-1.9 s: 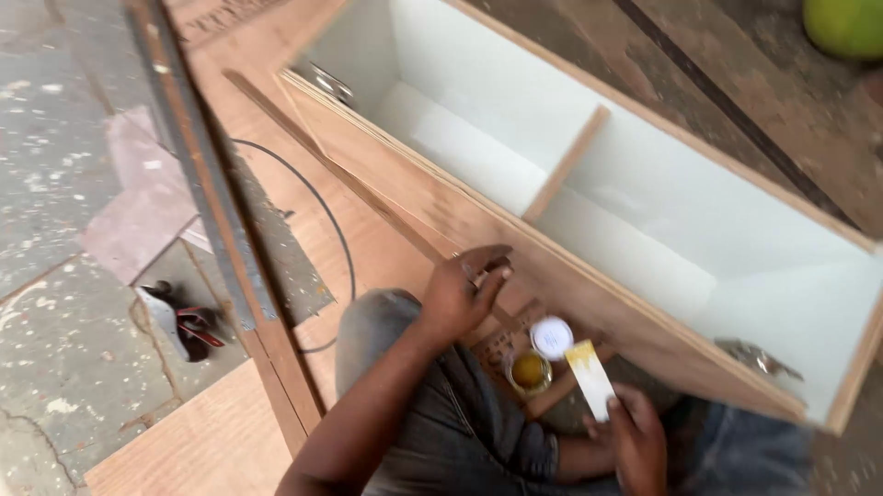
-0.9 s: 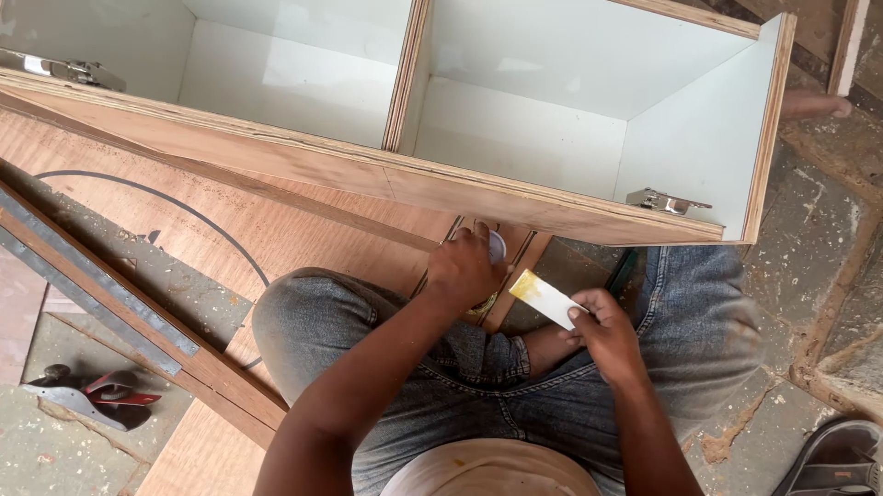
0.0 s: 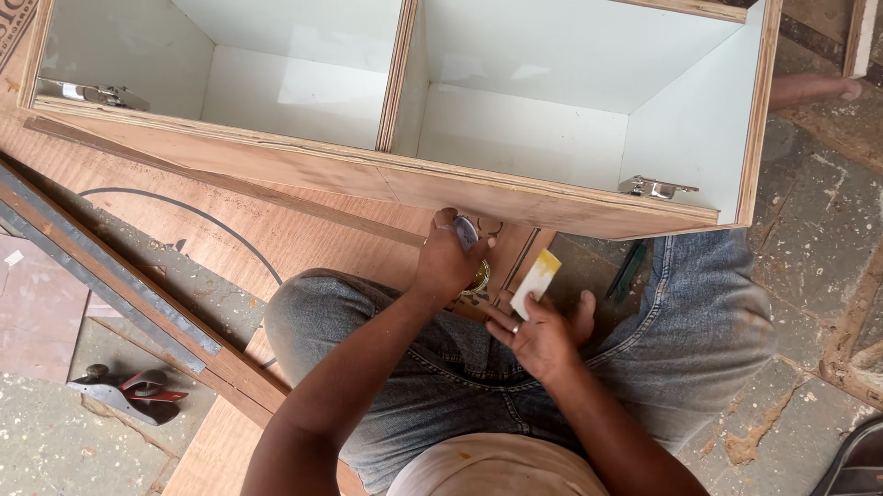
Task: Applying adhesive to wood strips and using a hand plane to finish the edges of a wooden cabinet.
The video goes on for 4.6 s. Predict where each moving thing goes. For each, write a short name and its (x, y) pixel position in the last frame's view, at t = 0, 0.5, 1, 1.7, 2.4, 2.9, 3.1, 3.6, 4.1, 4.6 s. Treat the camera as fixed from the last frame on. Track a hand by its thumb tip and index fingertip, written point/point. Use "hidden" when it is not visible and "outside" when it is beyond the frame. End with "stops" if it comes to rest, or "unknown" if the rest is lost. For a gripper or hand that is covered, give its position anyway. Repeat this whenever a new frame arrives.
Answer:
plywood cabinet with white interior: (393, 96) (393, 96) (393, 96) (393, 96) (393, 96) (385, 82) (393, 72) (381, 8) outside outside
small adhesive tin: (475, 281) (464, 296) (456, 286) (469, 285) (750, 383) (746, 371) (746, 371) hidden hidden hidden
round white tin lid: (466, 233) (468, 286) (455, 272) (481, 282) (751, 378) (750, 368) (750, 368) hidden hidden hidden
white glue spreader with yellow tip: (535, 282) (523, 274) (485, 274) (498, 277) (763, 387) (752, 388) (752, 388) hidden hidden hidden
left hand: (492, 244)/(451, 211) (455, 305)/(477, 273) (456, 294)/(437, 221) (424, 254)/(403, 228) (419, 248)/(399, 233) (343, 161)/(289, 97) (334, 154)/(299, 122) (351, 118)/(318, 100) (360, 104)/(329, 88) (514, 56)/(499, 23)
right hand: (530, 292)/(518, 286) (518, 282)/(501, 274) (480, 289)/(482, 286) (474, 304)/(511, 269) (725, 381)/(772, 394) (623, 226)/(662, 199) (626, 205)/(670, 182) (650, 93)/(691, 49) (675, 15)/outside outside

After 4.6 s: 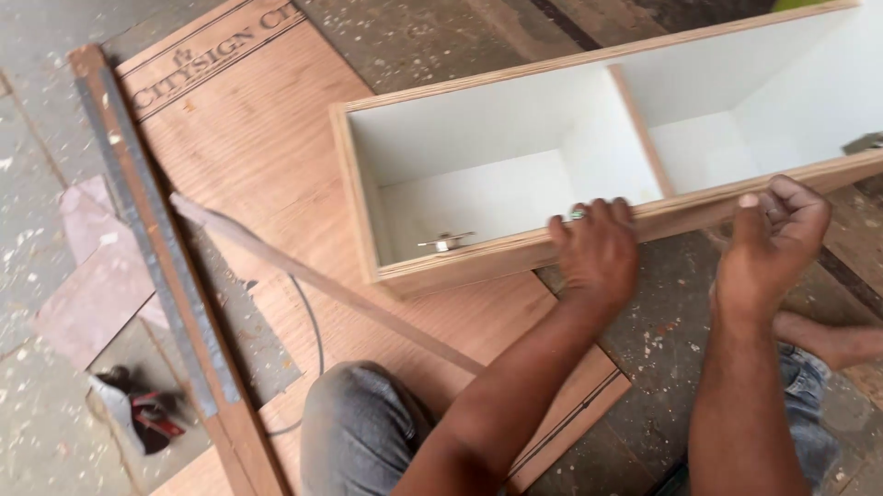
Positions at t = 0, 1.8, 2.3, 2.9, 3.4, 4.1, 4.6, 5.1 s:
plywood cabinet with white interior: (637, 149) hidden (574, 190) (591, 172) (607, 150) (593, 167) stops
red and black hand plane: (138, 411) hidden hidden (677, 433) (542, 449) hidden hidden hidden
right hand: (744, 203)/(773, 198) (524, 311)/(537, 286) (701, 268)/(650, 257) (751, 194)/(686, 184) (771, 189)/(693, 177) (753, 175)/(689, 164) (748, 203)/(696, 182) (752, 208)/(695, 181)

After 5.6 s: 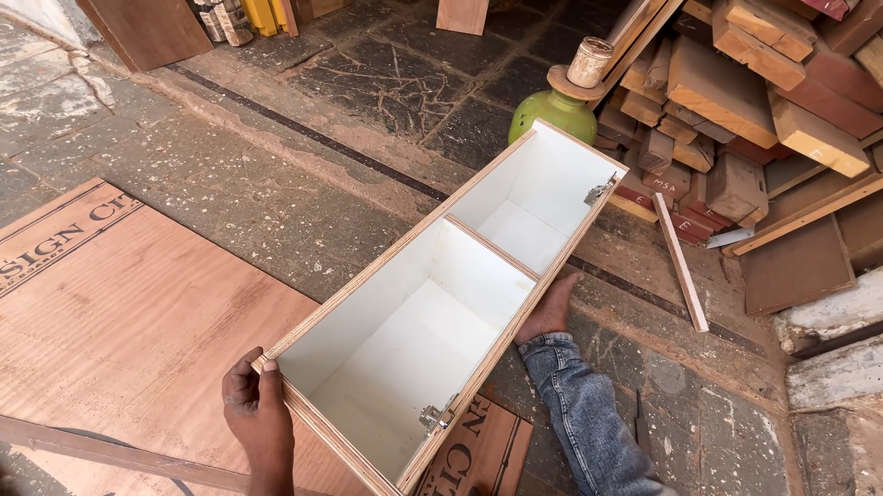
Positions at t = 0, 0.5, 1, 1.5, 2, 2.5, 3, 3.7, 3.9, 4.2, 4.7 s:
plywood cabinet with white interior: (469, 276) (469, 275) (467, 274) (467, 272) (466, 270) (471, 257) (471, 257) (472, 279) (471, 275) stops
left hand: (267, 363)/(263, 353) (269, 361)/(263, 352) (266, 361)/(261, 352) (265, 361)/(247, 356) (270, 356)/(243, 361) (736, 294)/(708, 118) (781, 258)/(703, 85) (413, 481)/(400, 463) outside/(397, 470) (402, 486)/(404, 469) (394, 487)/(395, 475)

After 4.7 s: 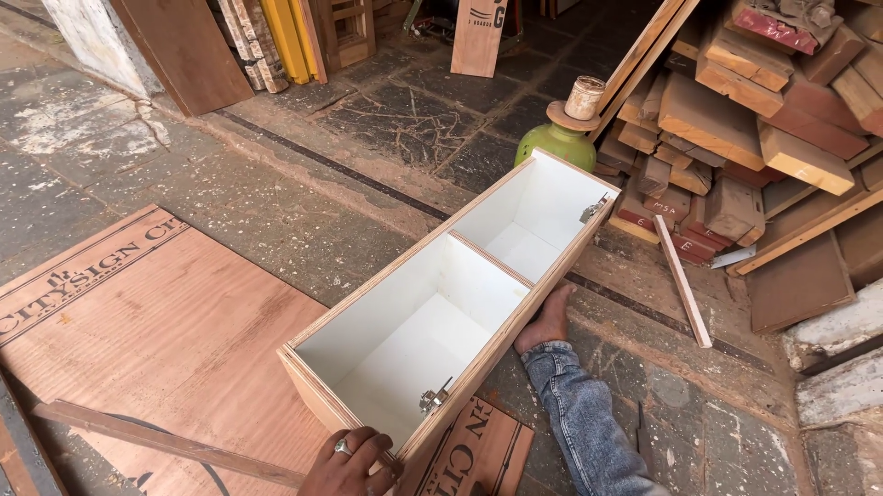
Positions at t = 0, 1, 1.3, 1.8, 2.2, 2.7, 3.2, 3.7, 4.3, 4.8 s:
plywood cabinet with white interior: (469, 282) (460, 293) (463, 284) (464, 285) (468, 284) (469, 286) (472, 286) (465, 297) (465, 297) (488, 275)
red and black hand plane: hidden hidden hidden outside outside (481, 495) hidden hidden outside (450, 481)
left hand: (398, 479)/(399, 470) (406, 478)/(410, 456) (398, 487)/(411, 452) (403, 495)/(413, 453) (405, 491)/(409, 455) (403, 491)/(411, 456) (409, 483)/(413, 459) (466, 443)/(452, 403) (396, 379)/(381, 343) (293, 358)/(315, 346)
right hand: (577, 288)/(542, 288) (565, 289)/(525, 279) (574, 286)/(538, 273) (561, 275)/(533, 273) (568, 275)/(530, 274) (575, 287)/(541, 284) (574, 285)/(537, 285) (573, 284)/(534, 283) (593, 317)/(563, 309) outside/(460, 482)

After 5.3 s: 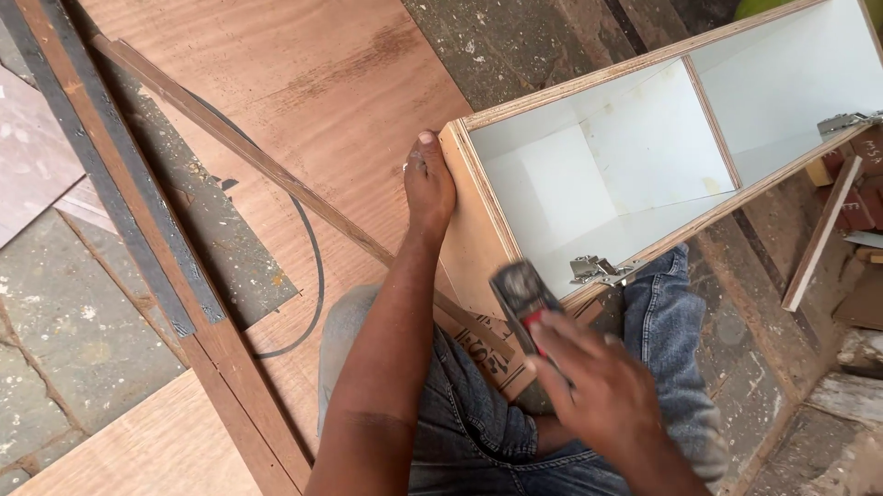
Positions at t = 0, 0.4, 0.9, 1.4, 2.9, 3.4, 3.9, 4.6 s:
plywood cabinet with white interior: (690, 145) (684, 148) (698, 160) (692, 157) (675, 161) (696, 148) (703, 136) (698, 140)
red and black hand plane: (538, 327) (497, 220) (514, 234) (560, 369) (523, 266) (517, 260) (534, 235) (548, 306)
right hand: (533, 372)/(542, 339) (494, 249)/(499, 220) (503, 259)/(510, 222) (554, 381)/(559, 357) (512, 306)/(528, 263) (504, 299)/(510, 227) (529, 273)/(533, 216) (541, 357)/(548, 315)

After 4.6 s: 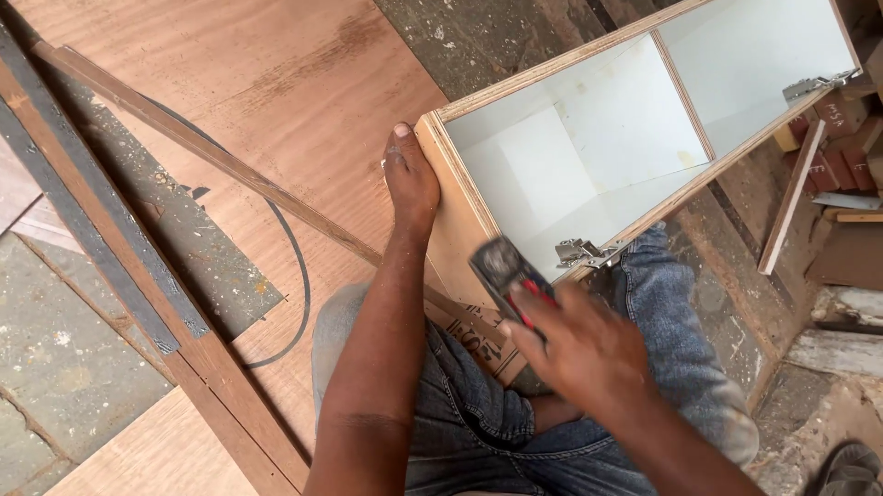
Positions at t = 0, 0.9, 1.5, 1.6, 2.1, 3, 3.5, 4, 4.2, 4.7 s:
plywood cabinet with white interior: (660, 121) (664, 136) (654, 124) (659, 137) (673, 110) (674, 115) (659, 126) (664, 133) (667, 132) (651, 141)
red and black hand plane: (521, 292) (517, 282) (549, 357) (509, 291) (493, 233) (507, 260) (524, 306) (558, 215) (516, 258) (501, 276)
left hand: (400, 127)/(431, 139) (406, 138)/(433, 152) (397, 136)/(427, 153) (398, 136)/(427, 153) (390, 137)/(419, 150) (392, 138)/(421, 153) (390, 145)/(420, 157) (393, 153)/(420, 166) stops
right hand: (517, 344)/(522, 302) (511, 325)/(516, 280) (532, 370)/(535, 330) (507, 313)/(512, 279) (499, 303)/(508, 266) (507, 312)/(511, 272) (523, 345)/(526, 302) (541, 275)/(551, 242) (525, 306)/(530, 271) (504, 321)/(509, 282)

